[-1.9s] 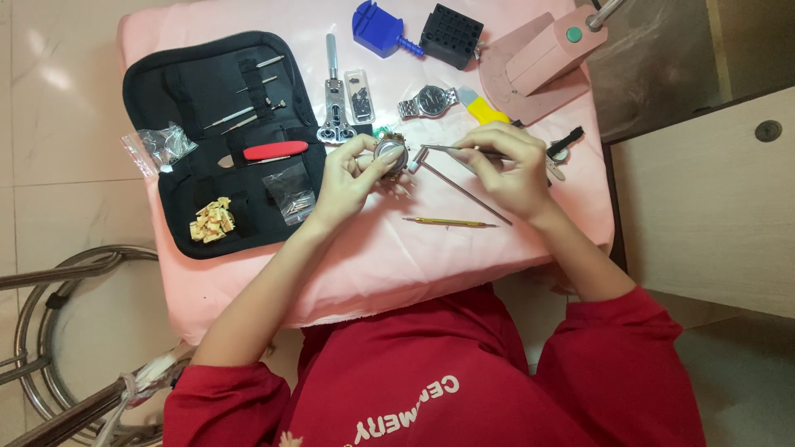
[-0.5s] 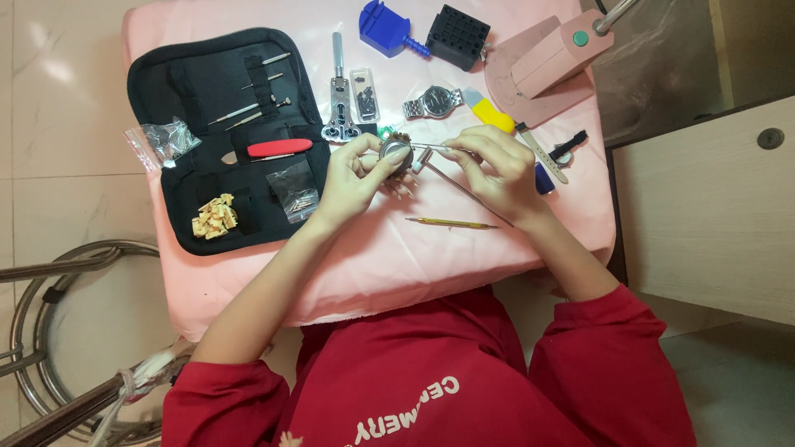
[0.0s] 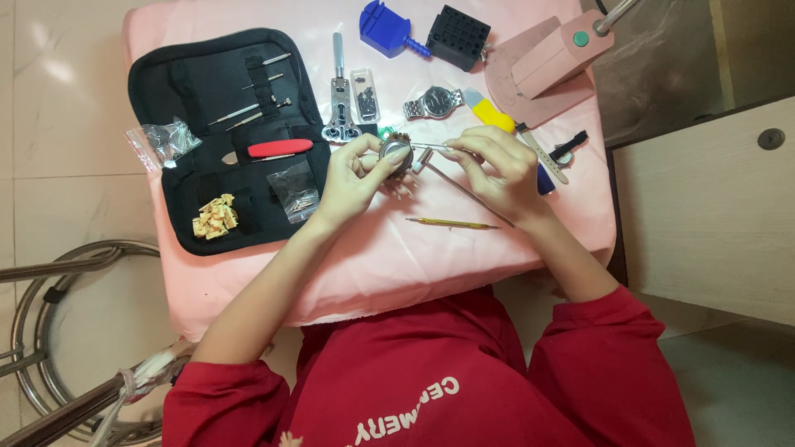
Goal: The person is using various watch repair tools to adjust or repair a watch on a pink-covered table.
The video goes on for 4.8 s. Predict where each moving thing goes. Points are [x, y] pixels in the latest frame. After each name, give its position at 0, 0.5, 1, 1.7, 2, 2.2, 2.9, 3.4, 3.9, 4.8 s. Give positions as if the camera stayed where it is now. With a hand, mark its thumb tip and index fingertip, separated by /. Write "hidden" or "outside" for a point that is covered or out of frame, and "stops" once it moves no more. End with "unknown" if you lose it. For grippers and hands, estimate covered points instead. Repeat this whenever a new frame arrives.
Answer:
metal tweezers: [450, 149] [450, 150] [450, 149] [461, 156] [466, 151] [463, 155] [454, 156] [452, 150] [456, 157] [455, 157]
small watchmaker's hammer: [462, 189] [462, 189] [462, 189] [462, 189] [462, 189] [463, 194] [457, 206] stops
left hand: [402, 156]/[400, 157] [403, 156]/[400, 157] [403, 157]/[399, 159] [399, 153]/[394, 155] [393, 147]/[392, 152] [386, 145]/[387, 152] [386, 143]/[390, 150] [380, 142]/[382, 153] stops
right hand: [449, 147]/[448, 145] [450, 148]/[449, 147] [452, 147]/[451, 146] [459, 154]/[458, 153] [466, 149]/[467, 145] [458, 151]/[458, 148] [456, 152]/[454, 152] stops

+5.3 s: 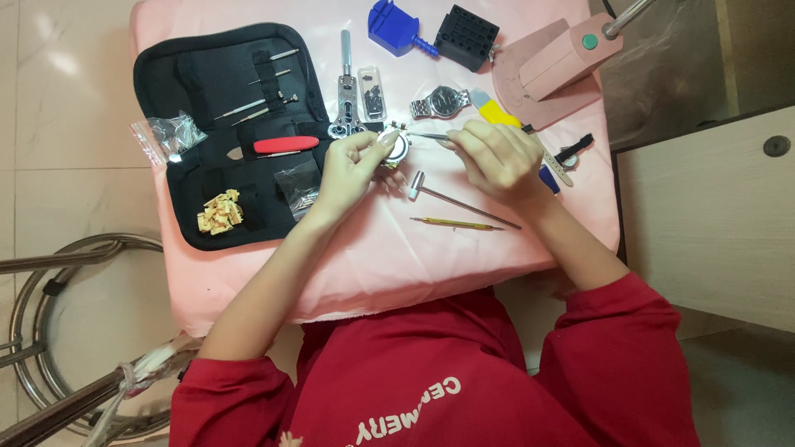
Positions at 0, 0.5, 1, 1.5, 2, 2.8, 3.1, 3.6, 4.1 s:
metal tweezers: [448, 138] [446, 138] [446, 139] [446, 142] [448, 141] [451, 143] [451, 143] [451, 140] [459, 151]

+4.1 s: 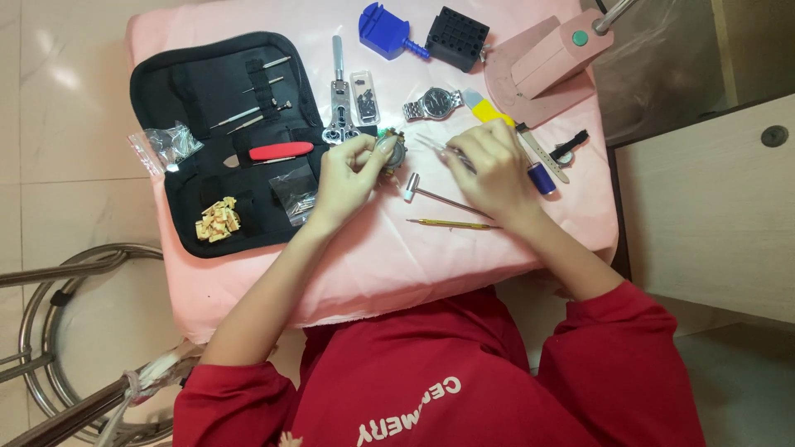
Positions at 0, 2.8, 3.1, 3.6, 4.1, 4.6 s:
round metal watch case: [390, 153] [389, 153] [372, 142] [360, 133] [365, 134] [367, 134]
metal tweezers: [450, 151] [456, 168] [456, 168] [456, 168] hidden hidden
thin silver screwdriver: hidden hidden hidden [411, 112] [412, 131] [414, 132]
left hand: [397, 143]/[396, 160] [389, 147]/[391, 152] [372, 137]/[373, 153] [358, 129]/[362, 136] [365, 130]/[367, 136] [370, 132]/[368, 138]

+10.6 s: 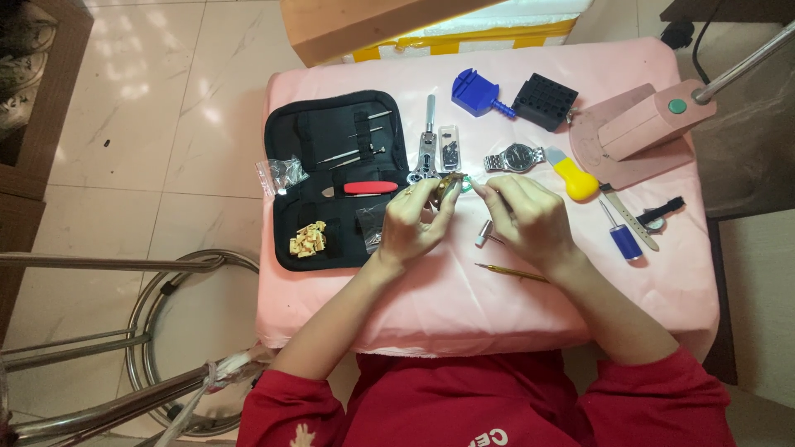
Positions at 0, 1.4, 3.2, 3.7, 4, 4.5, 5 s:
round metal watch case: [447, 187] [448, 191] [441, 182] [457, 190] [465, 194] [445, 169] [452, 180]
thin silver screwdriver: [488, 190] [491, 193] hidden hidden hidden [517, 168] [510, 200]
left hand: [457, 193]/[448, 192] [456, 198]/[449, 193] [440, 177]/[444, 181] [453, 186]/[456, 188] [465, 189]/[464, 194] [446, 168]/[448, 172] [454, 179]/[457, 178]

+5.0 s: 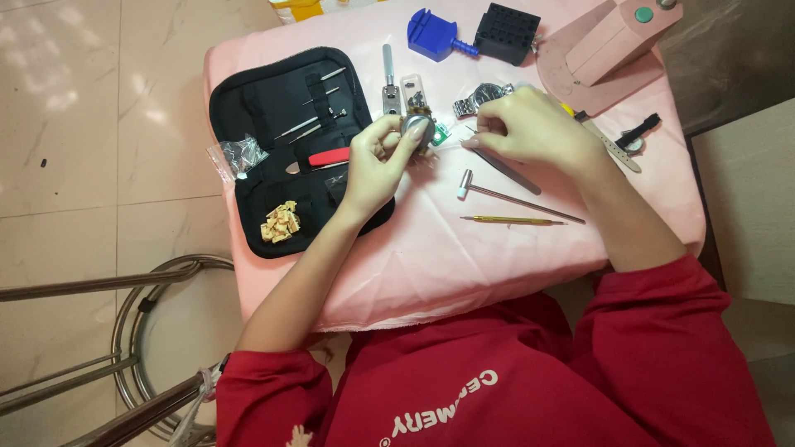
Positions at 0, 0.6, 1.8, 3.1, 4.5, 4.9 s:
round metal watch case: [417, 132] [421, 134] [423, 136] [436, 150] [439, 153] [443, 156]
metal tweezers: [504, 170] [504, 170] [483, 162] [627, 86] [537, 112] [469, 141]
thin silver screwdriver: [481, 137] [484, 167] stops
left hand: [419, 129]/[423, 129] [421, 134]/[419, 147] [424, 139]/[419, 140] [443, 152]/[432, 165] [445, 154]/[438, 166] [448, 159]/[447, 162]
right hand: [468, 145]/[494, 142] [477, 127]/[498, 125] [490, 172]/[485, 157] [601, 82]/[623, 86] [511, 102]/[511, 111] [464, 133]/[470, 139]

